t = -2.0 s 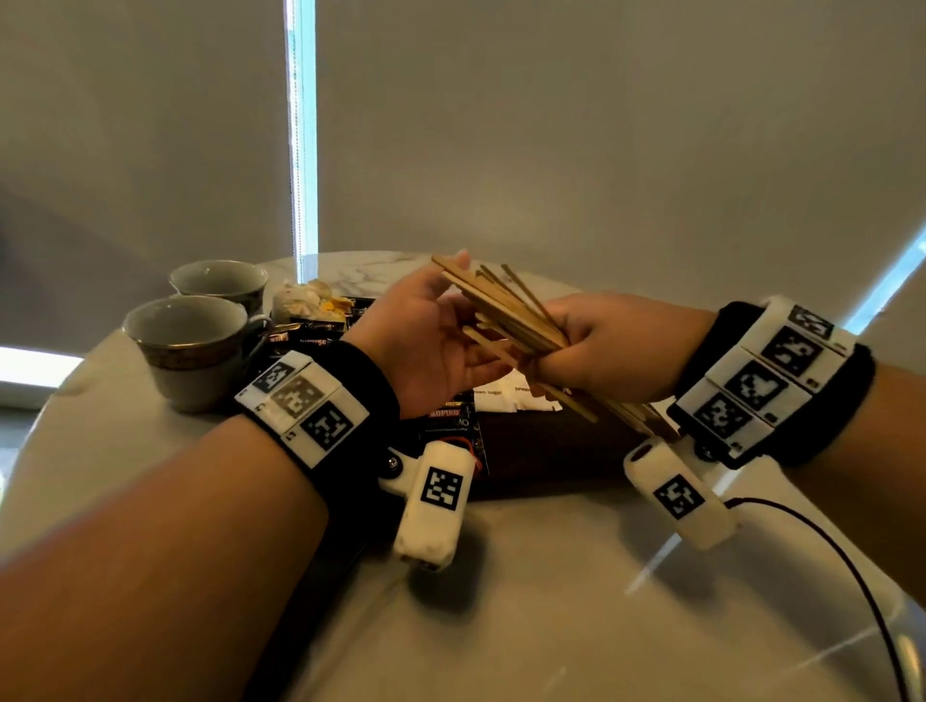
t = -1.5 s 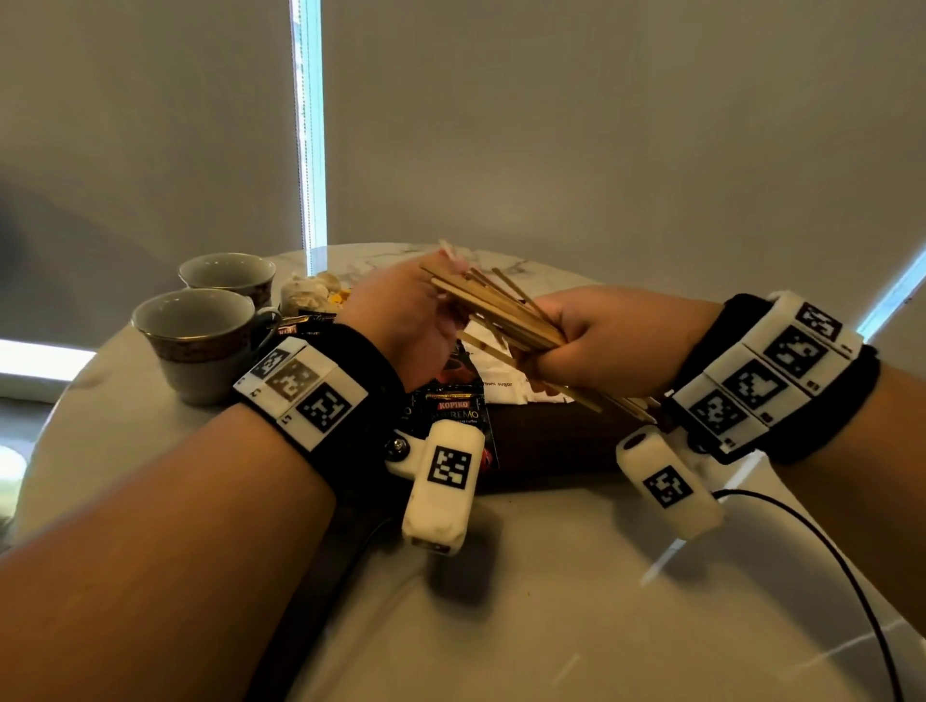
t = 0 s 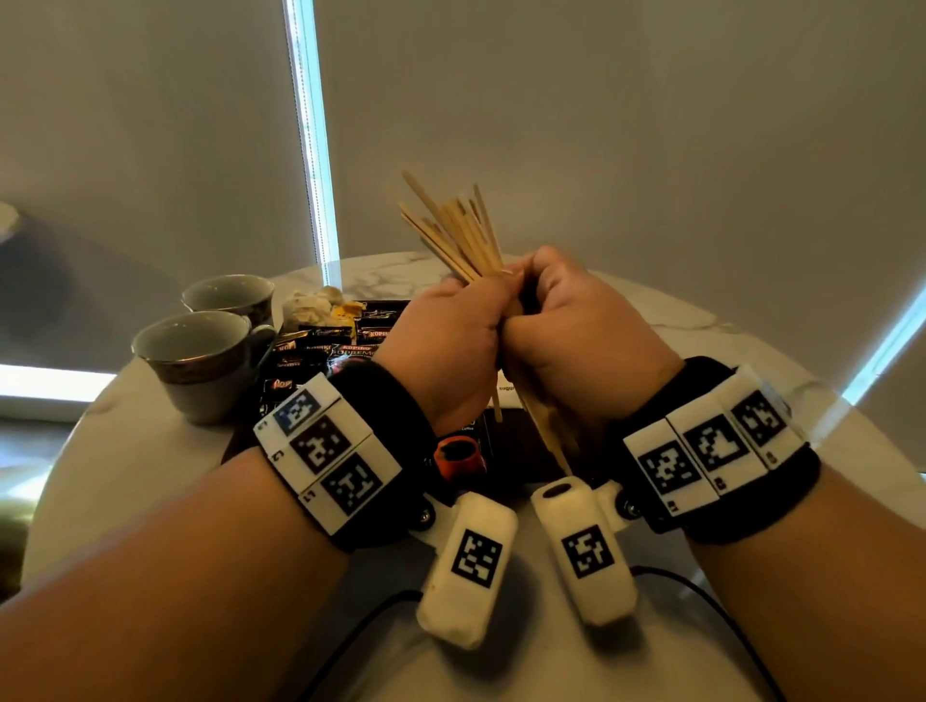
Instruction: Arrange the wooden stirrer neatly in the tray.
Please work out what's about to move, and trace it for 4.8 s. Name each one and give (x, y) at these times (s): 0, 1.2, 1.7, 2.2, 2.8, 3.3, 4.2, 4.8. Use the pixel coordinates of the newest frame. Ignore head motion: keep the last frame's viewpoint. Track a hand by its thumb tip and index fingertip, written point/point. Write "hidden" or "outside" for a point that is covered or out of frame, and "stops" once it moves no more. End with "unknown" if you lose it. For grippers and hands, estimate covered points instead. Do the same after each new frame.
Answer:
bundle of wooden stirrers: (485, 275) (390, 228) (437, 230) (480, 255) (538, 314) (533, 348) (452, 237) (455, 234)
left hand: (515, 278)/(536, 287) (428, 211)/(443, 228) (486, 240)/(496, 260) (517, 293)/(505, 304) (555, 360)/(561, 346) (567, 399)/(556, 383) (527, 230)/(514, 260) (513, 241)/(499, 289)
right hand: (495, 333)/(489, 286) (555, 233)/(532, 233) (581, 230)/(443, 301) (555, 219)/(495, 272) (512, 267)/(526, 275) (644, 171)/(528, 219) (625, 206)/(517, 286) (614, 206)/(463, 288)

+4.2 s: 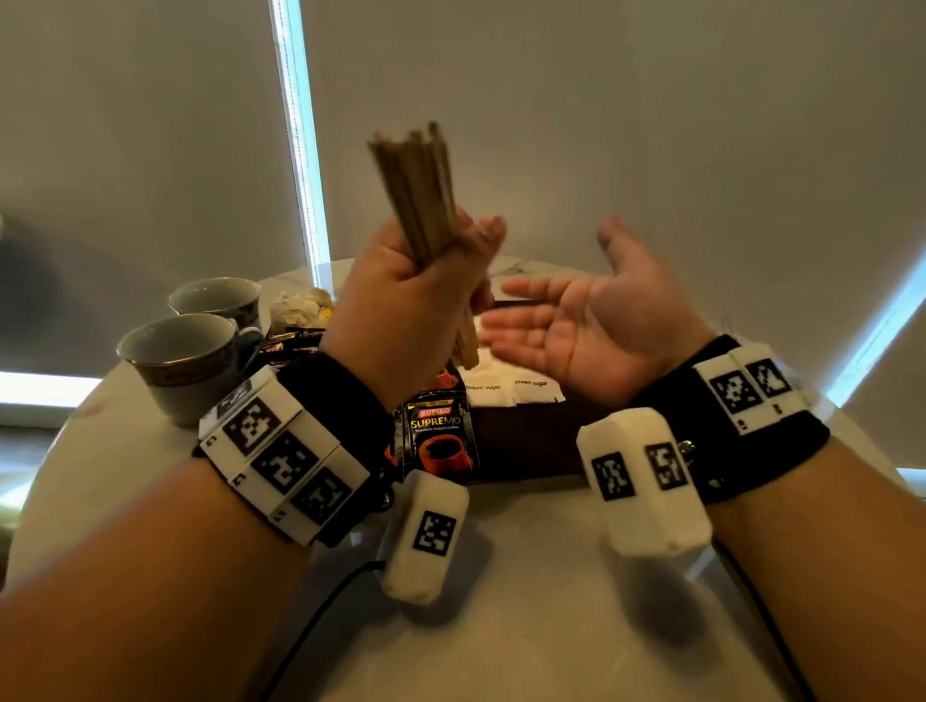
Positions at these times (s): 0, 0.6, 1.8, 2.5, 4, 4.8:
bundle of wooden stirrers: (431, 239) (435, 236) (509, 347) (493, 353) (443, 237) (499, 318)
left hand: (505, 232)/(492, 261) (492, 243)/(480, 290) (536, 392)/(508, 379) (528, 393)/(514, 330) (494, 241)/(479, 285) (521, 336)/(520, 323)
right hand: (603, 208)/(500, 286) (590, 208)/(446, 289) (571, 178)/(492, 236) (492, 297)/(520, 330) (615, 196)/(488, 261) (487, 271)/(514, 301)

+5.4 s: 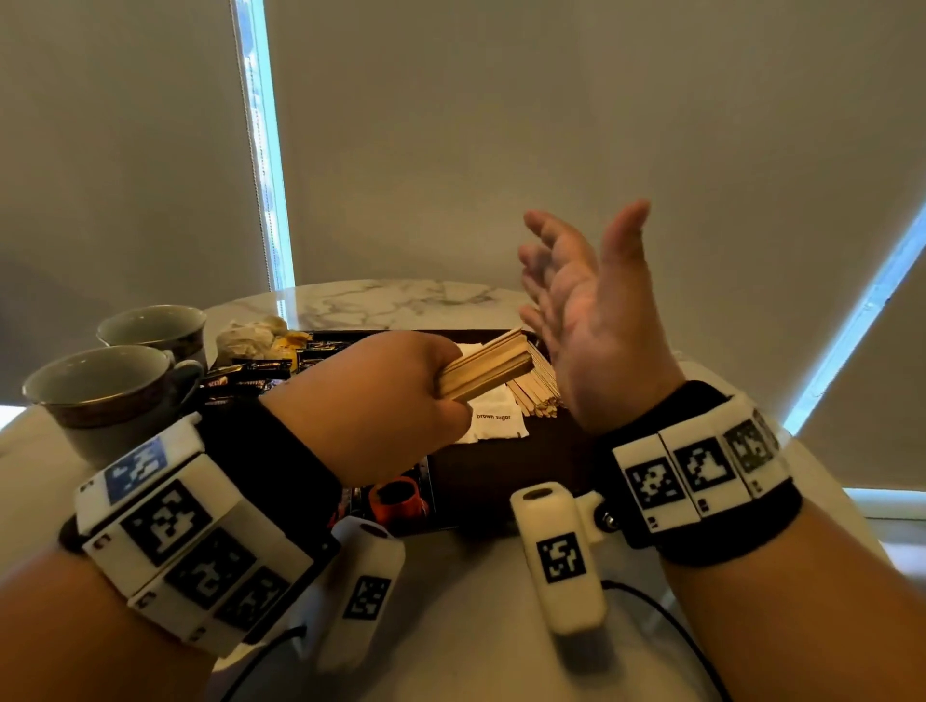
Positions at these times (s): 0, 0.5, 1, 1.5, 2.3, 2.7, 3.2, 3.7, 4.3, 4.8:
bundle of wooden stirrers: (463, 376) (465, 375) (343, 246) (403, 275) (447, 370) (454, 374) (473, 385) (403, 276) (394, 271) (470, 385)
left hand: (479, 396)/(471, 397) (475, 401)/(469, 401) (408, 244)/(400, 262) (449, 283)/(432, 307) (494, 395)/(473, 393) (482, 399)/(462, 395) (492, 417)/(472, 413) (462, 308)/(440, 322) (445, 275)/(428, 303) (493, 411)/(470, 409)
right hand: (636, 194)/(511, 203) (560, 224)/(462, 230) (505, 264)/(401, 355) (531, 249)/(390, 341) (442, 306)/(455, 349) (578, 198)/(474, 243) (604, 248)/(478, 202) (557, 236)/(481, 294) (531, 248)/(386, 336) (558, 196)/(480, 223)

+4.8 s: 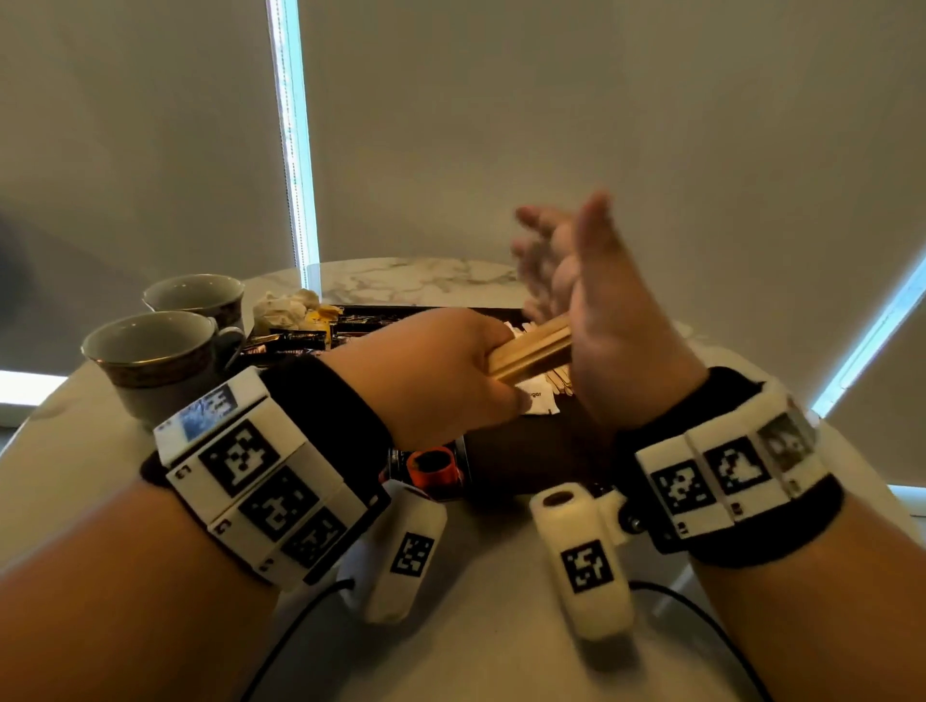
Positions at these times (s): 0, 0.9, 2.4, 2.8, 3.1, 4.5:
bundle of wooden stirrers: hidden (423, 235) (524, 313) (525, 334) (564, 287) (564, 287)
dark brown tray: (485, 439) (485, 439) (485, 439) (485, 439) (485, 439) (526, 389)
left hand: (535, 384)/(513, 381) (474, 217)/(490, 270) (476, 308)/(479, 314) (472, 305)/(478, 314) (473, 306)/(479, 317) (545, 390)/(555, 419)
right hand: (626, 160)/(526, 194) (456, 318)/(453, 289) (570, 350)/(582, 354) (547, 357)/(574, 350) (556, 335)/(582, 339) (734, 421)/(740, 433)

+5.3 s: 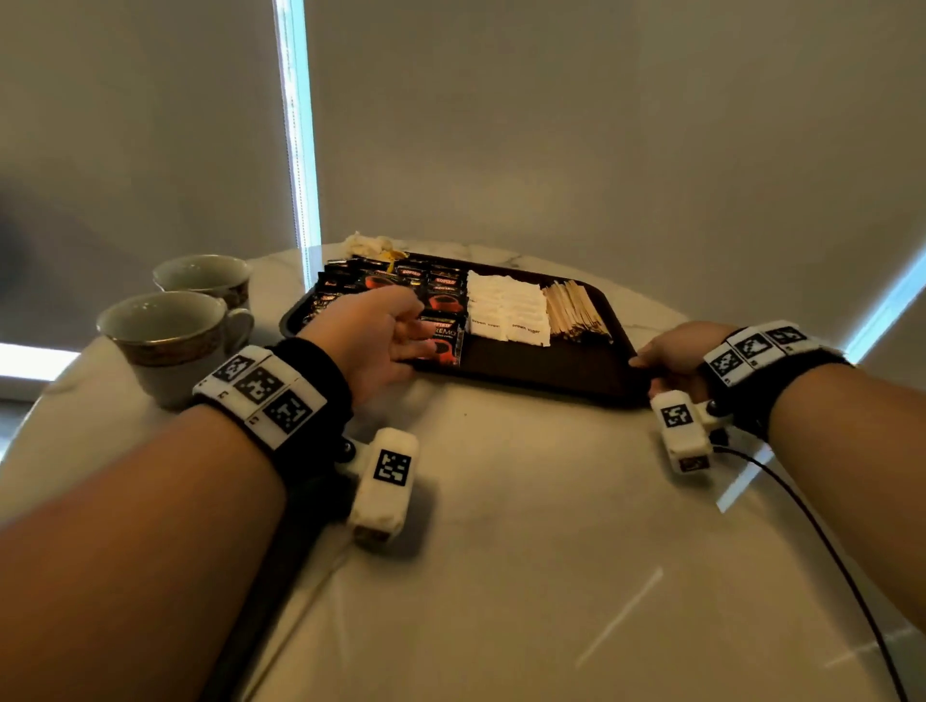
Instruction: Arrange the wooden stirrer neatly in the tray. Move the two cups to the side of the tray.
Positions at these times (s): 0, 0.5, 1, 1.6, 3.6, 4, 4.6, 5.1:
dark brown tray: (466, 324) (445, 304) (434, 291) stops
white teacup with patterned band: (165, 346) (165, 346) (165, 346) (165, 346) (165, 346) (165, 346) (153, 336) (215, 290)
white teacup with patterned band: (205, 282) (205, 282) (205, 282) (205, 282) (205, 282) (205, 282) (207, 281) (302, 290)
left hand: (424, 315)/(431, 318) (396, 306)/(385, 303) (407, 327)/(402, 315) (417, 322)/(408, 327) (383, 290)/(379, 300) unknown
right hand: (639, 372)/(647, 374) (591, 340)/(593, 348) (570, 340)/(573, 314) (572, 338)/(569, 308) (495, 277)/(491, 278) (305, 282)/(293, 295) (231, 296)/(228, 322) (288, 279)/(277, 297)

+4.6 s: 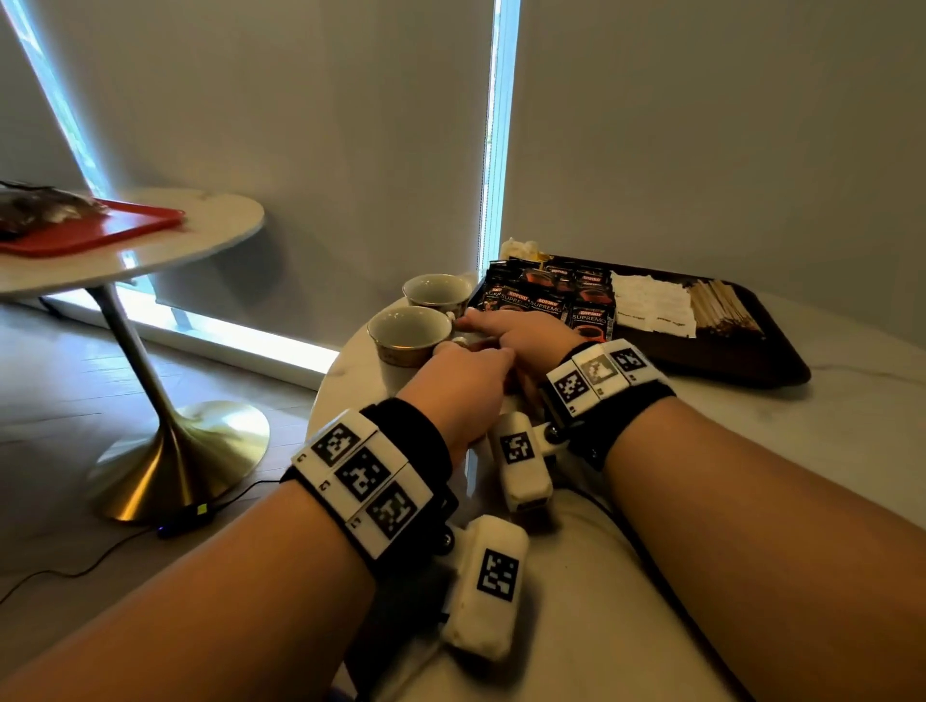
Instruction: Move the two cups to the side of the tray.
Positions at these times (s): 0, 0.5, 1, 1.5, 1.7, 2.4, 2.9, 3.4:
white teacup with patterned band: (409, 340) (462, 307) (804, 240) (902, 326) (885, 329) (877, 319) stops
white teacup with patterned band: (438, 297) (512, 308) (881, 272) outside outside outside outside outside
left hand: (478, 354)/(470, 329) (490, 314)/(499, 330) (801, 265)/(797, 285) (898, 343)/(902, 359) (886, 344)/(892, 360) (920, 368)/(886, 331) (917, 375)/(887, 328) (913, 375)/(883, 328)
right hand: (460, 311)/(453, 332) (507, 299)/(494, 314) (897, 284)/(865, 295) outside outside outside (918, 386)/outside (923, 375)/(921, 355)

